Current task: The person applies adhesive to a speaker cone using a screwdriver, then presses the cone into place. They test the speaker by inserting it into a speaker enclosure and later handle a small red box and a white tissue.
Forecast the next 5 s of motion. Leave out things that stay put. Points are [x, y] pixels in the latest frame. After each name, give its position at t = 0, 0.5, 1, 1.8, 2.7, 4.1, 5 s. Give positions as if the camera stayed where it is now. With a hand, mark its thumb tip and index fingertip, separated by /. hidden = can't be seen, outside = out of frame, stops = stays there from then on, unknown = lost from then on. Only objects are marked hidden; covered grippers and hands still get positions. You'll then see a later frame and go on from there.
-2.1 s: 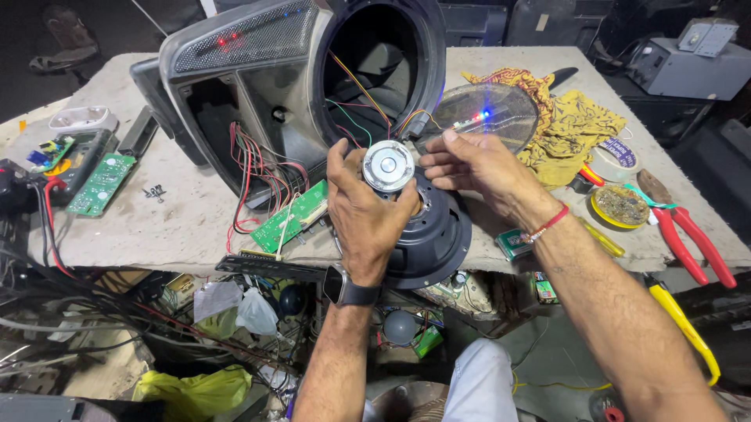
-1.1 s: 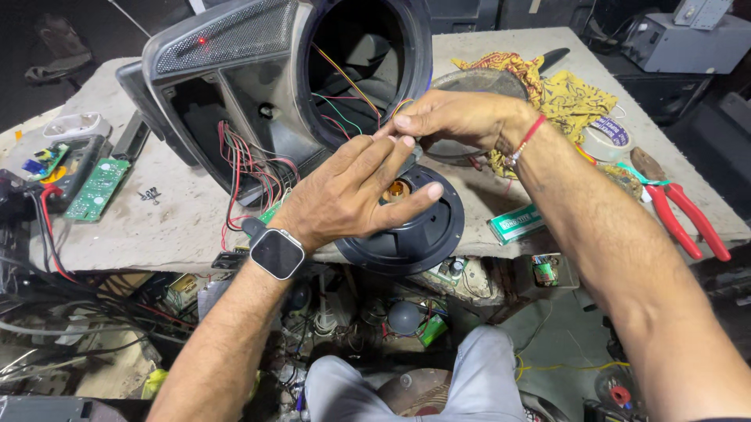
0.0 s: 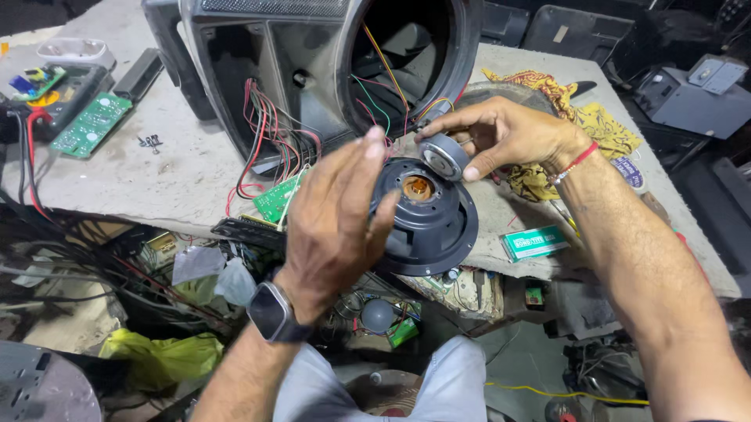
round silver speaker magnet: [444, 157] [442, 156] [440, 167] [440, 174] [430, 181] [424, 187] [467, 169]
black speaker frame with cone: [420, 219] [401, 217] [404, 216] [409, 215] [418, 216] [424, 219] [350, 195]
left hand: [396, 189]/[375, 146] [420, 249]/[344, 179] [420, 252]/[338, 176] [420, 255]/[334, 175] [416, 257]/[336, 175] [422, 258]/[341, 177] [589, 292]/[606, 255]
right hand: [468, 179]/[424, 133] [456, 184]/[419, 135] [446, 194]/[408, 156] [446, 204]/[405, 168] [434, 211]/[387, 167] [426, 218]/[393, 168] [555, 371]/[556, 373]

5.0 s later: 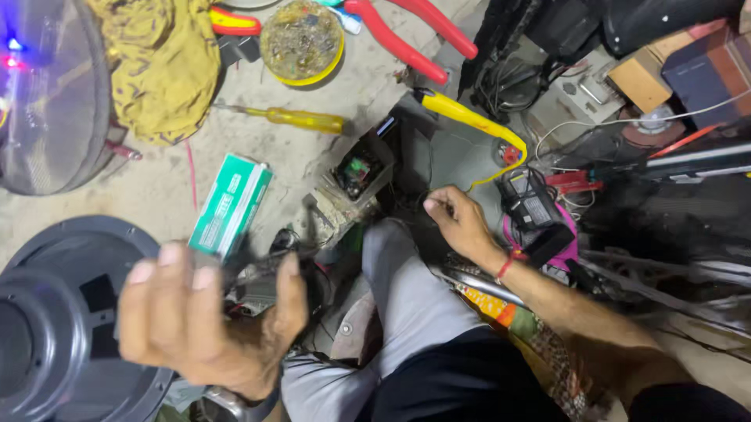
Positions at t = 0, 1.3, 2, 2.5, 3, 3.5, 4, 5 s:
green circuit board with knobs and wires: [10, 392] [10, 392] [10, 392] [10, 392] [10, 392] [10, 392] outside outside
right hand: [427, 208]/[431, 203] [429, 157]/[431, 141] [434, 160]/[436, 150] [424, 145]/[423, 136] [417, 177]/[422, 169] outside outside outside

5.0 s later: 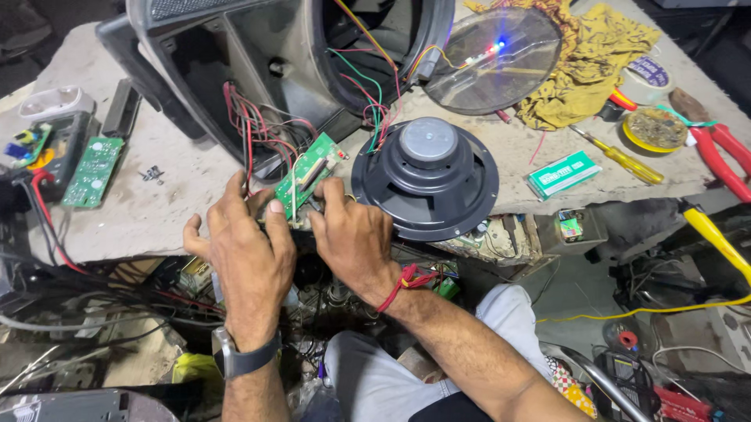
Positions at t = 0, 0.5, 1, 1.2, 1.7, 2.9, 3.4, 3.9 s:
round silver speaker magnet: [427, 141] [427, 141] [427, 141] [427, 141] [427, 141] [427, 141] [421, 153] [421, 160]
black speaker frame with cone: [425, 184] [425, 184] [425, 184] [425, 184] [425, 184] [425, 184] [439, 198] [437, 207]
green and white adhesive box: [563, 173] [563, 173] [563, 173] [624, 151] [735, 64] outside stops
green circuit board with knobs and wires: [305, 175] [309, 173] [288, 195] stops
left hand: [276, 207]/[239, 173] [278, 205]/[240, 173] [290, 214]/[235, 189] [311, 236]/[270, 216] [381, 249]/[348, 216] [426, 235]/[397, 172] [436, 278]/[446, 154] [436, 272]/[439, 154]
right hand: [309, 213]/[324, 191] [334, 225]/[347, 203] [531, 193]/[629, 152] [594, 175]/[709, 136] [733, 91]/outside outside [501, 254]/[526, 214] [474, 154]/[446, 138]

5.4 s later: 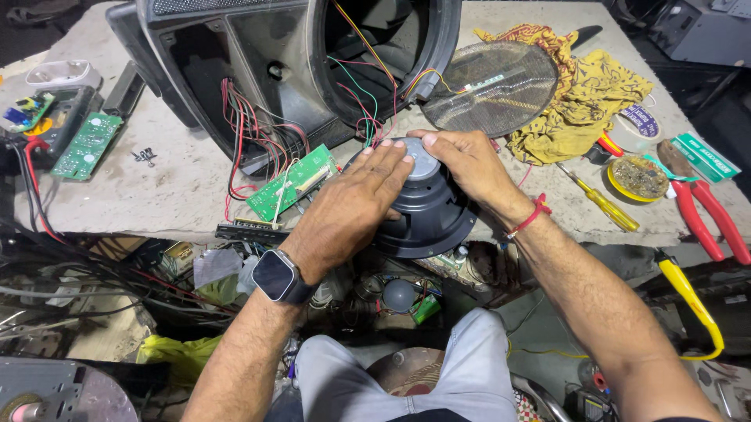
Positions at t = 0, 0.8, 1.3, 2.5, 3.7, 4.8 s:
round silver speaker magnet: [413, 161] [403, 95] [395, 113] [408, 128] [414, 88] [400, 4]
black speaker frame with cone: [418, 204] [434, 150] [413, 137] [414, 142] [439, 27] outside
left hand: [392, 212]/[408, 158] [366, 149]/[390, 93] [387, 159]/[394, 112] [404, 135]/outside [408, 92]/outside [403, 10]/outside
right hand: [428, 139]/[411, 138] [413, 80]/[426, 83] [406, 97]/[415, 74] [417, 112]/[458, 34] [420, 111]/[471, 88] [420, 9]/outside

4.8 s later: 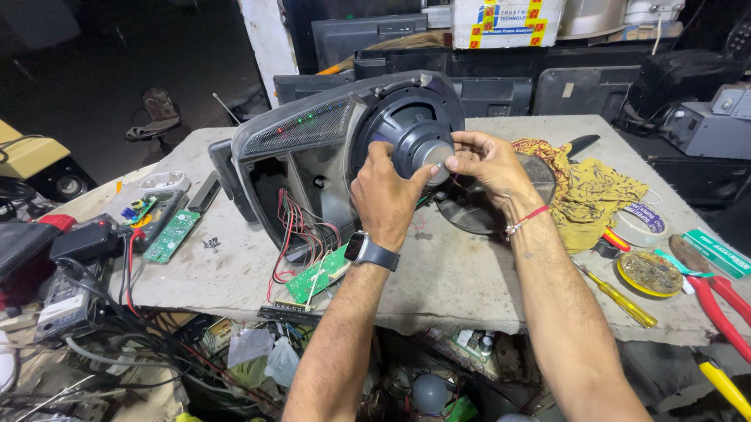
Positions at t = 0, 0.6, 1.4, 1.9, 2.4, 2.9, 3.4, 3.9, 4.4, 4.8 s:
round silver speaker magnet: [435, 162] [440, 169] [439, 171] [438, 169] [441, 172] [440, 171] [442, 171] stops
black speaker frame with cone: [413, 131] [424, 142] [421, 142] [420, 148] [422, 148] [422, 146] [424, 150] [428, 149] stops
black plastic speaker enclosure: [329, 158] [350, 158] [348, 158] [343, 160] [345, 160] [343, 159] [344, 161] [348, 159] stops
left hand: [437, 167]/[388, 147] [438, 181]/[383, 80] [435, 182]/[380, 91] [433, 181]/[381, 89] [432, 181]/[384, 88] [432, 181]/[384, 88] [431, 181]/[385, 88] [432, 180]/[389, 84] [437, 182]/[396, 88] [440, 181]/[396, 87]
right hand: [449, 163]/[452, 137] [452, 170]/[454, 143] [453, 177]/[463, 107] [450, 175]/[466, 111] [452, 176]/[469, 112] [451, 177]/[469, 114] [452, 178]/[473, 116] [455, 179]/[475, 117] [453, 180]/[480, 118] [455, 178]/[485, 114]

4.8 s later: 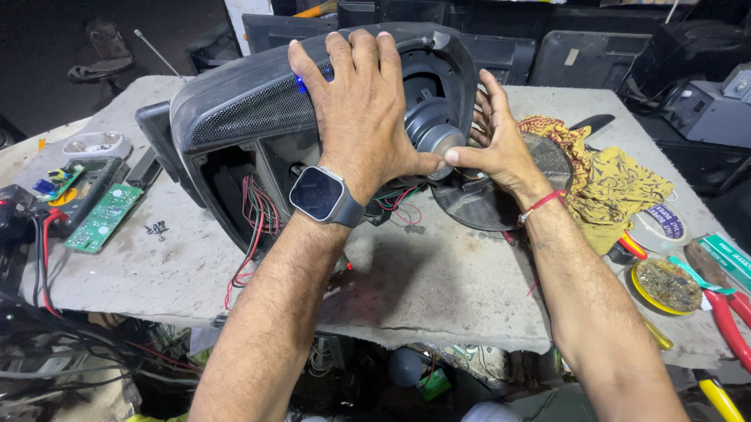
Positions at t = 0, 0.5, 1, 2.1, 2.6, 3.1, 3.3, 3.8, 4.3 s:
round silver speaker magnet: [441, 150] [447, 154] [451, 157] [446, 169] [437, 166] [434, 171] [448, 165] stops
black speaker frame with cone: [421, 121] [406, 144] [417, 158] [406, 162] [390, 156] [397, 175] [404, 161] [410, 159] [411, 164]
black plastic speaker enclosure: [319, 138] [314, 142] [295, 138] [287, 170] [286, 187] [294, 175] [309, 146] stops
left hand: [434, 166]/[376, 35] [431, 103]/[368, 37] [416, 70]/[381, 58] unknown
right hand: [450, 158]/[486, 71] [451, 161]/[481, 75] [444, 162]/[469, 84] [447, 184]/[472, 103] [441, 183]/[464, 107] [446, 171]/[476, 89] [462, 168]/[491, 80] [453, 171]/[482, 92] [451, 172]/[477, 94]

